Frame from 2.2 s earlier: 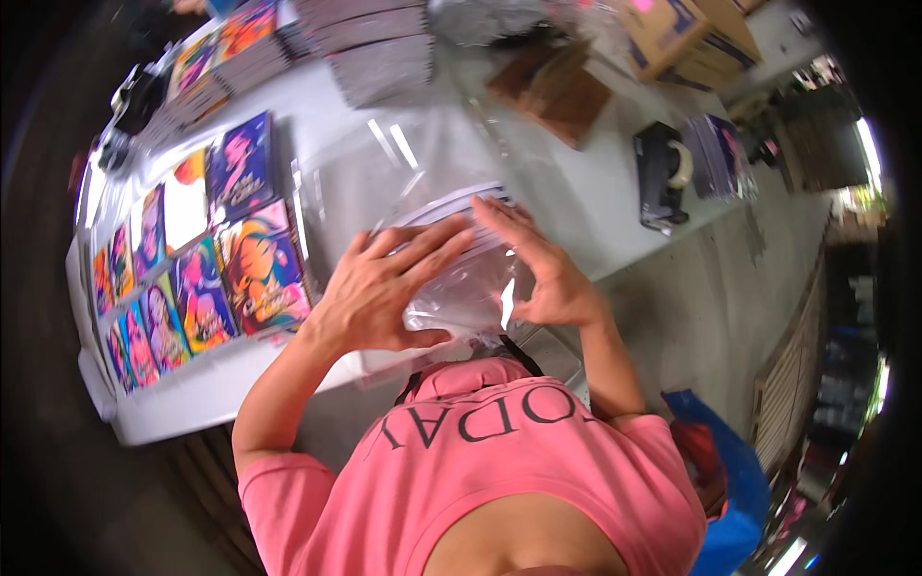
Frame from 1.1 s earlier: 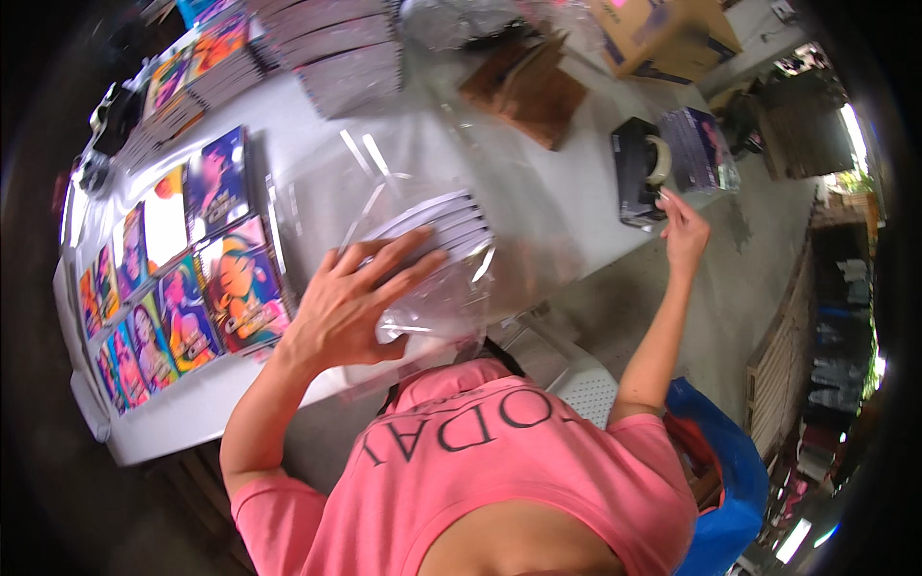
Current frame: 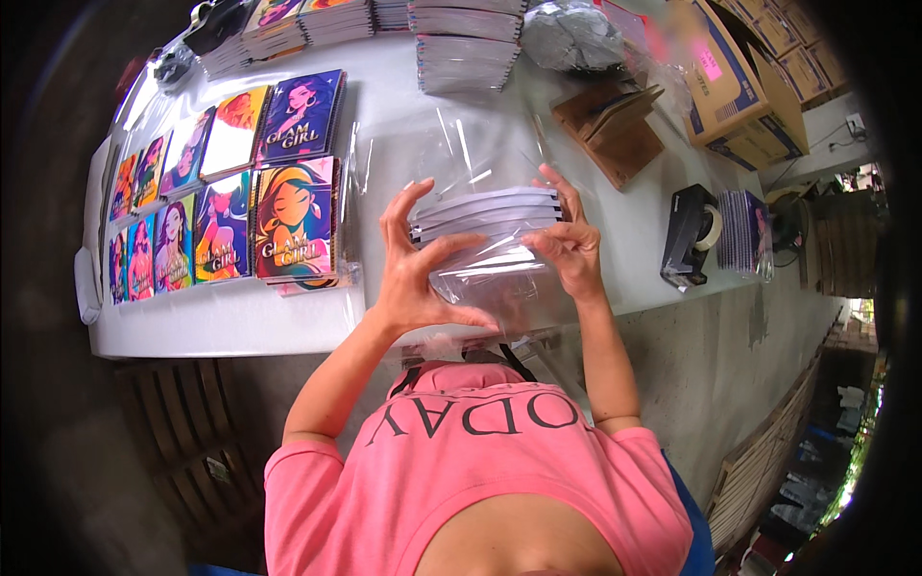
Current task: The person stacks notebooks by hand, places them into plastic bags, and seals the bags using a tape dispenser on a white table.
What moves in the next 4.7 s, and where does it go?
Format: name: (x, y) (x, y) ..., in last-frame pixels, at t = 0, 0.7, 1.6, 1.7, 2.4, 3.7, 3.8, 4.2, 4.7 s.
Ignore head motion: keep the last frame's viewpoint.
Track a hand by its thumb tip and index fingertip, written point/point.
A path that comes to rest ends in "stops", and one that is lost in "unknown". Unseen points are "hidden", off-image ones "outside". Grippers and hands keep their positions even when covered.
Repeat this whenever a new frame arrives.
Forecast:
notebook bundle in clear plastic: (487, 230) (483, 236) (488, 220) (487, 221) (501, 219) (497, 220) (492, 220) (490, 216) (499, 228)
left hand: (493, 308)/(471, 244) (477, 215)/(440, 134) (464, 252)/(487, 240) (464, 254)/(488, 242) (465, 244)/(479, 246) (453, 260)/(488, 249) (452, 258)/(488, 246) (476, 258)/(486, 250) (481, 258)/(499, 203)
right hand: (530, 265)/(530, 228) (508, 207)/(503, 194) (607, 266)/(593, 247) (640, 253)/(636, 231) (705, 278)/(695, 270) (672, 306)/(676, 306) (671, 288)/(677, 281) (521, 257)/(503, 277) (493, 253)/(485, 274)

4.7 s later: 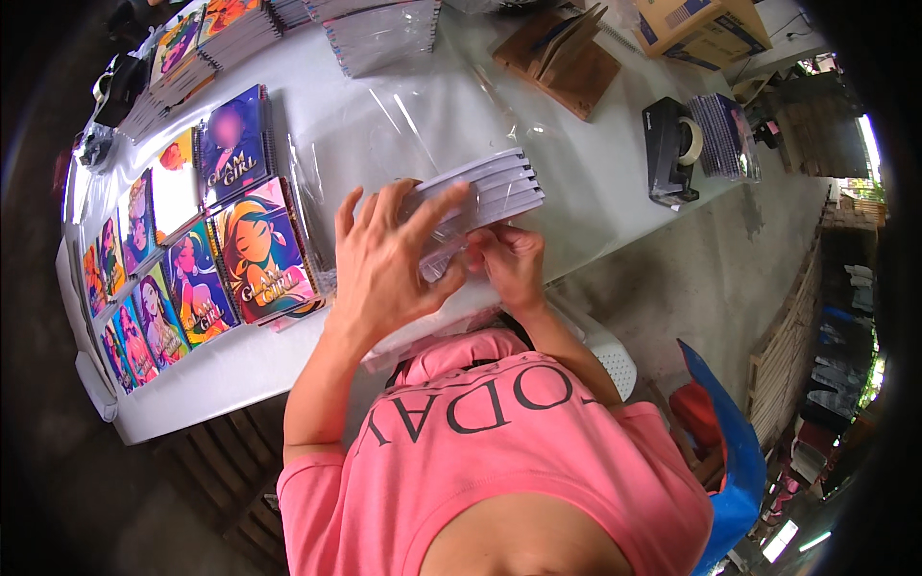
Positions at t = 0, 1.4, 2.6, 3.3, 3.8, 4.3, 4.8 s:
notebook bundle in clear plastic: (468, 206) (425, 234) (425, 234) (418, 218) (419, 215) (427, 216) (426, 205)
left hand: (458, 243)/(460, 180) (453, 294)/(316, 248) (364, 383)/(246, 349) (404, 305)/(410, 233) (377, 311)/(405, 232) (388, 304)/(429, 219) (398, 298)/(462, 212)
right hand: (470, 227)/(468, 249) (508, 265)/(504, 162) (502, 262)/(506, 172) (491, 262)/(419, 246) (490, 267)/(418, 250) (438, 154)/(425, 148) (667, 122)/(658, 109)

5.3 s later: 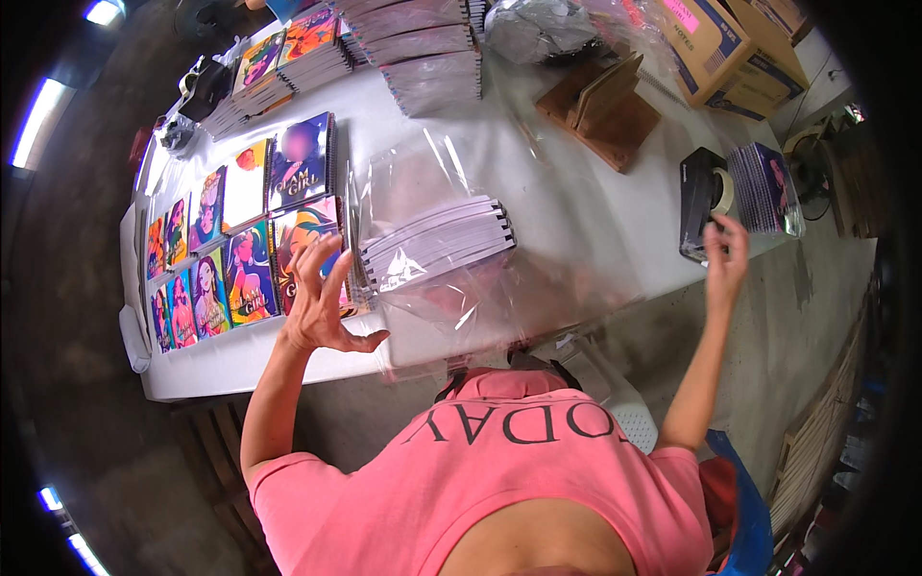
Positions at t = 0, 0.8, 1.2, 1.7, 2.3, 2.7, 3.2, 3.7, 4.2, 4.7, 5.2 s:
notebook bundle in clear plastic: (436, 251) (442, 242) (452, 235) (447, 240) (437, 243) (448, 240) (458, 246) (454, 244) stops
left hand: (383, 327)/(355, 253) (400, 329)/(461, 248) (398, 329)/(462, 249) (394, 318)/(468, 247) (381, 324)/(458, 251) (387, 323)/(465, 251) (396, 321)/(481, 251) (385, 308)/(426, 240) (436, 230)/(408, 210) (415, 217)/(388, 174) (423, 244)/(417, 222)
right hand: (699, 237)/(708, 218) (510, 305)/(443, 279) (475, 204)/(460, 195) (694, 154)/(697, 134) (715, 233)/(713, 235) (717, 256)/(719, 253) (472, 227)/(503, 212) (493, 257)/(463, 241) (446, 258)/(462, 166) (440, 221)/(451, 195) (449, 213)/(439, 214)

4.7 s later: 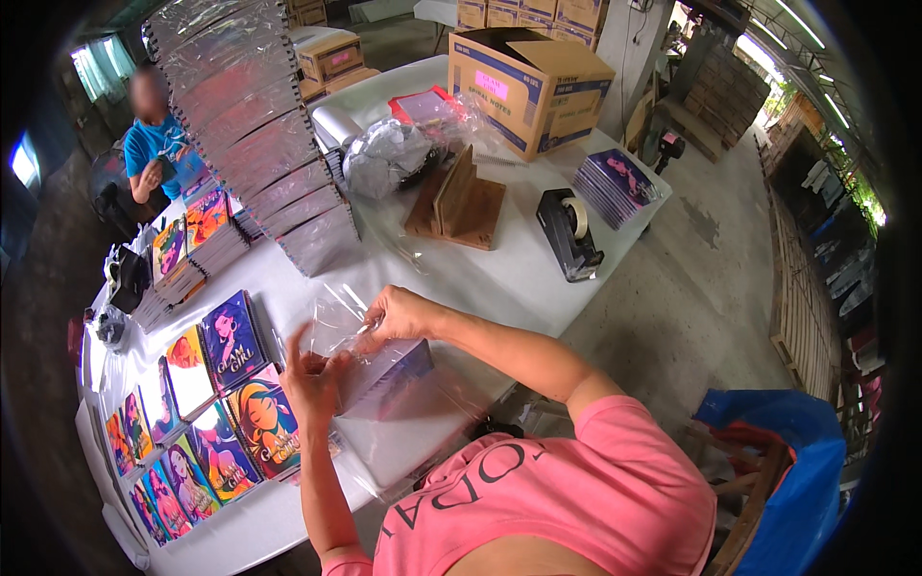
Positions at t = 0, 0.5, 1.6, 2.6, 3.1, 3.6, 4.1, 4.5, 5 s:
notebook bundle in clear plastic: (380, 372) (379, 373) (369, 367) (372, 361) (393, 365) (377, 394) (605, 140) (619, 165) (615, 168)
left hand: (343, 357)/(310, 331) (358, 376)/(346, 360) (363, 389)/(370, 377) (386, 394)/(382, 379) (383, 404)/(355, 346) (340, 408)/(366, 386) (570, 134)/(577, 131) (621, 164)/(583, 158) (518, 199)/(497, 167)
right hand: (363, 353)/(363, 331) (367, 344)/(360, 348) (608, 260)/(600, 257) (390, 383)/(393, 393) (410, 387)/(432, 397) (433, 336)/(405, 332) (664, 353)/(660, 343) (624, 459)/(622, 456) (593, 355)/(592, 337)

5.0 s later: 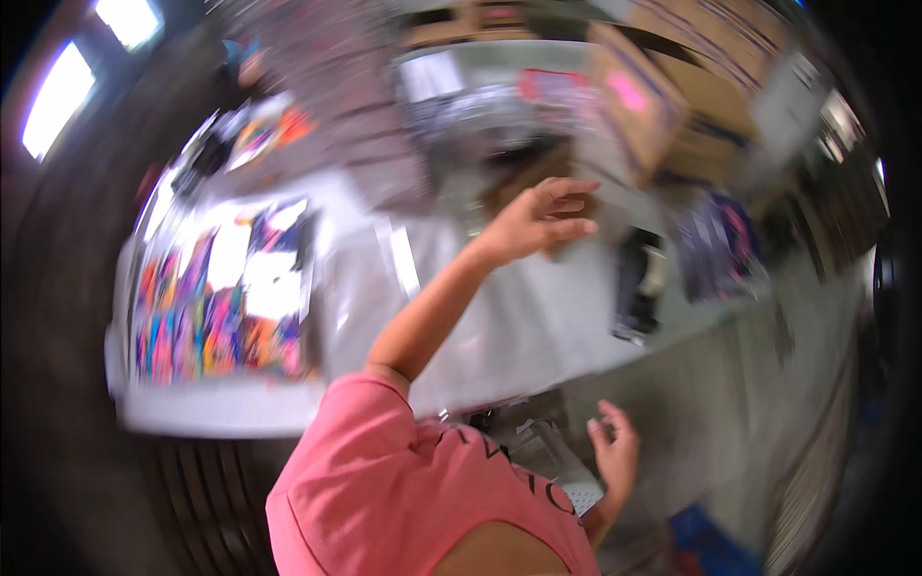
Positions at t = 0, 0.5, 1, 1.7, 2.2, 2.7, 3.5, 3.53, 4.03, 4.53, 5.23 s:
notebook with orange face cover: (274, 331) (282, 322) (173, 376) hidden hidden hidden hidden hidden hidden hidden hidden
notebook with purple, pink and yellow cover: (223, 331) (223, 331) (223, 331) (168, 416) (178, 434) hidden hidden hidden hidden hidden hidden
notebook with lime and lilac cover: (187, 337) (187, 337) (187, 337) (187, 337) (160, 337) (167, 423) hidden hidden hidden hidden hidden
notebook with pink and light blue cover: (163, 349) (163, 349) (163, 349) (163, 349) (163, 349) (167, 346) (157, 436) (156, 438) hidden hidden hidden
notebook with teal and dark blue cover: (143, 353) (143, 353) (143, 353) (143, 353) (143, 353) (143, 353) (153, 348) (150, 348) (154, 394) (169, 402) hidden
notebook with orange and violet cover: (149, 286) (149, 286) (149, 286) (149, 286) (149, 286) (149, 286) (149, 286) (149, 286) (149, 286) (134, 367) hidden
notebook with cream and green cover: (169, 278) (169, 278) (169, 278) (169, 278) (169, 278) (169, 278) (169, 278) (169, 278) (169, 278) (169, 278) (123, 357)
left hand: (587, 228)/(584, 182) (173, 394)/(167, 386) (162, 389)/(169, 364) (172, 415)/(182, 392) (169, 455)/(174, 435) (165, 453)/(167, 429) (156, 459)/(158, 438) (156, 461)/(157, 440) (147, 417)/(149, 395) (151, 403)/(158, 381) (156, 393)/(166, 375)
right hand: (590, 424)/(601, 405) (281, 373)/(269, 331) (179, 373)/(176, 360) (159, 368)/(151, 367) (164, 373)/(155, 354) (180, 377)/(170, 354) (155, 381)/(148, 363) (153, 380)/(147, 365) (128, 333)/(125, 316) (137, 339)/(130, 340) (137, 385)/(133, 382)

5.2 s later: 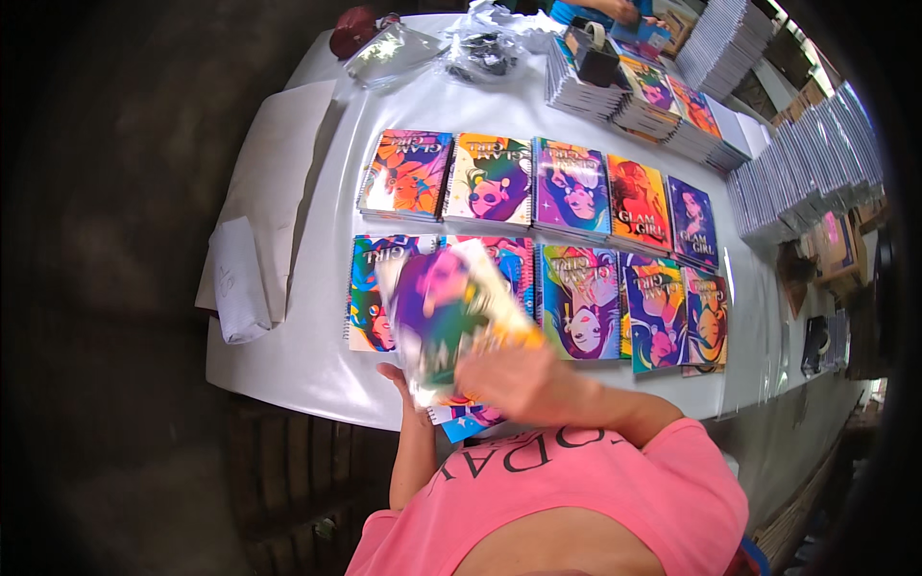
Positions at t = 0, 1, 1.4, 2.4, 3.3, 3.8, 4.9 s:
notebook with violet and turquoise cover: (571, 186) (530, 318) hidden hidden hidden hidden hidden
notebook with red and yellow cover: (638, 202) (644, 203) (652, 296) hidden hidden hidden hidden
notebook with dark purple cover: (693, 220) (693, 220) (693, 220) (721, 333) hidden hidden hidden
unwrapped stack of spiral notebooks: hidden hidden hidden hidden (787, 347) (769, 342) (750, 327)
left hand: (402, 368)/(428, 335) (494, 347)/(510, 308) (526, 376)/(556, 323) (652, 326)/(662, 305) (787, 370)/(767, 316) (770, 362)/(759, 326) (744, 343)/(746, 319)
right hand: (486, 382)/(470, 375) (626, 233)/(626, 207) (651, 361)/(644, 344) (734, 304)/(741, 283) (785, 362)/(799, 313) (759, 363)/(767, 337) (759, 328)/(749, 320)

